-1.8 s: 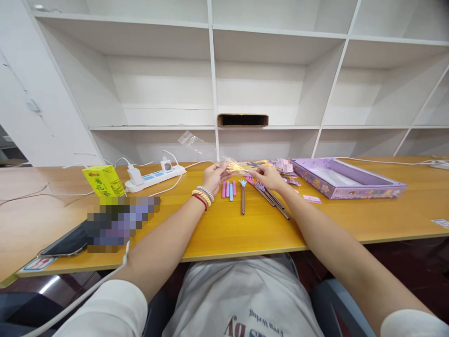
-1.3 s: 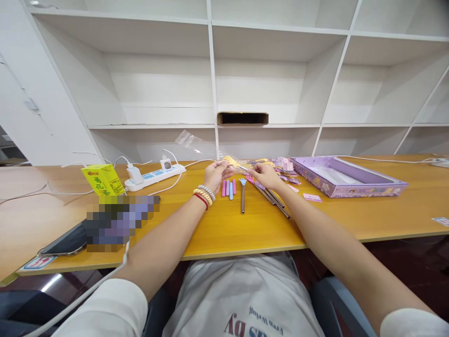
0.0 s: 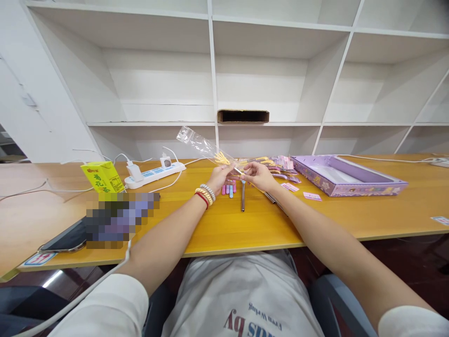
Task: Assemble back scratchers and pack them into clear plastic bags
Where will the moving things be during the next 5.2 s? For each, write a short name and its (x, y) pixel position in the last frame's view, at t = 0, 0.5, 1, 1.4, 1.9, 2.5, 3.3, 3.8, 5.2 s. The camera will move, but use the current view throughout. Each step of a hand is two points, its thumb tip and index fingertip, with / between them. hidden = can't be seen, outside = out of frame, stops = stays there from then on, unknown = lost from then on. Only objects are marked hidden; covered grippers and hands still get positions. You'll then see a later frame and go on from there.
yellow back scratcher: (235, 168) (222, 168) (224, 167) (223, 166) (221, 163) (221, 163) (222, 162) (223, 161) (226, 162)
clear plastic bag: (202, 147) (199, 158) (195, 149) (196, 145) (191, 145) (192, 149) (202, 151) (211, 151) (215, 152)
left hand: (239, 165)/(237, 172) (219, 157)/(218, 165) (224, 159)/(223, 165) (226, 158)/(224, 166) (222, 156)/(221, 165) (227, 159)/(226, 168) (237, 165)/(236, 178) (233, 162)/(233, 171) (239, 171)/(237, 178)
right hand: (240, 178)/(245, 171) (242, 187)/(238, 177) (245, 190)/(238, 175) (244, 191)/(236, 172) (243, 187)/(238, 173) (241, 178)/(244, 179) (241, 177)/(243, 169) (238, 181)/(238, 168) (239, 182)/(240, 178)

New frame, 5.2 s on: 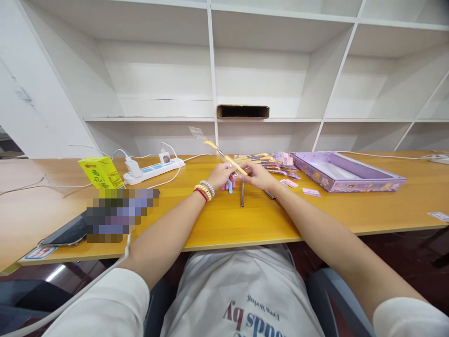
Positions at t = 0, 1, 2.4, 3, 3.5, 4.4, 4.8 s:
yellow back scratcher: (225, 157) (235, 165) (224, 158) (221, 154) (216, 150) stops
clear plastic bag: (214, 147) (232, 162) (213, 146) (213, 146) (209, 142) (207, 144) (205, 144)
left hand: (238, 166)/(236, 174) (244, 167)/(241, 177) (230, 156)/(228, 159) (230, 155)/(233, 160) (231, 155)/(233, 161) (238, 164)/(232, 159) (238, 163)/(231, 158)
right hand: (238, 177)/(240, 173) (238, 180)/(238, 169) (241, 184)/(234, 161) (236, 178)/(235, 162) (237, 175)/(236, 160) (241, 168)/(239, 162) (247, 166)/(243, 162)

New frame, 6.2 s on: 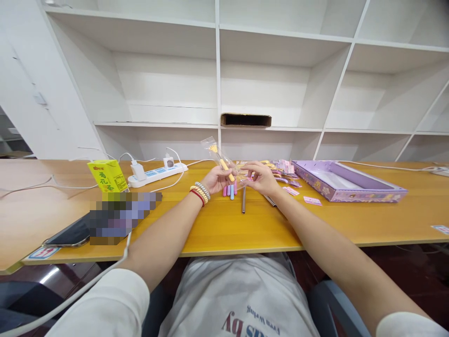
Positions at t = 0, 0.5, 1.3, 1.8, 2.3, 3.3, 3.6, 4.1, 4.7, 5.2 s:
yellow back scratcher: (222, 163) (224, 159) (228, 163) (236, 161) (235, 160) (239, 161) stops
clear plastic bag: (220, 160) (221, 153) (225, 158) (233, 154) (233, 154) (238, 154) stops
left hand: (232, 172)/(234, 167) (242, 179)/(240, 178) (245, 188)/(243, 185) (249, 187)/(246, 177) (246, 186)/(242, 177) (246, 190)/(244, 181) stops
right hand: (240, 183)/(239, 171) (239, 184)/(243, 186) (240, 185)/(242, 178) (244, 181)/(248, 180) (244, 181)/(246, 180) (247, 185)/(245, 182) stops

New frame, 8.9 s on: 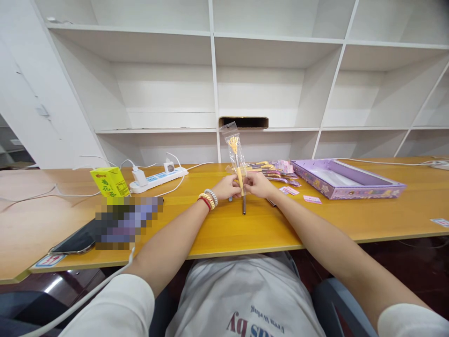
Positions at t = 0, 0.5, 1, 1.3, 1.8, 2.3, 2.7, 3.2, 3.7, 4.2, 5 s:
yellow back scratcher: (238, 166) (238, 166) (237, 166) (237, 166) (239, 169) (237, 168) (239, 169) (236, 168) (241, 168) (245, 173) (240, 167)
clear plastic bag: (236, 157) (236, 158) (236, 158) (236, 158) (238, 163) (237, 161) (240, 166) (236, 165) (242, 167) (248, 172) (244, 167)
left hand: (242, 193)/(243, 185) (243, 192)/(243, 185) (243, 192)/(242, 185) (246, 191)/(242, 185) (246, 193)/(243, 188) (243, 193)/(243, 187) (241, 191)/(242, 188) (242, 181)/(242, 179) (234, 175)/(237, 174) (230, 176)/(233, 178) (220, 170)/(224, 168)
right hand: (247, 187)/(245, 188) (247, 187)/(246, 188) (247, 187)/(245, 188) (245, 188)/(244, 188) (246, 192)/(244, 191) (244, 194)/(242, 190) (246, 183)/(245, 176) (244, 182)/(243, 182) (248, 181)/(243, 175) (242, 184)/(238, 182) unknown

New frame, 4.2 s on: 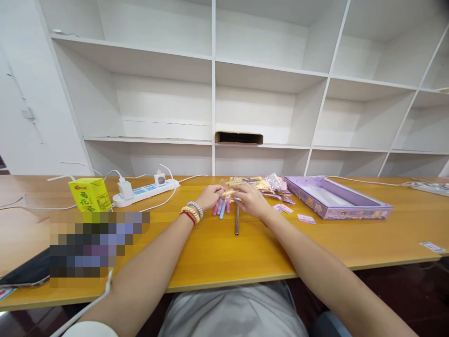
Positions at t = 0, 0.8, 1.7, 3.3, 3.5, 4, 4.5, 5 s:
yellow back scratcher: (240, 190) (235, 183) (240, 185) stops
pink label card: (286, 209) hidden (268, 181) (278, 173) (273, 177) (266, 180) (272, 179) (277, 178)
left hand: (224, 192)/(227, 194) (214, 186)/(218, 183) (219, 187)/(223, 186) stops

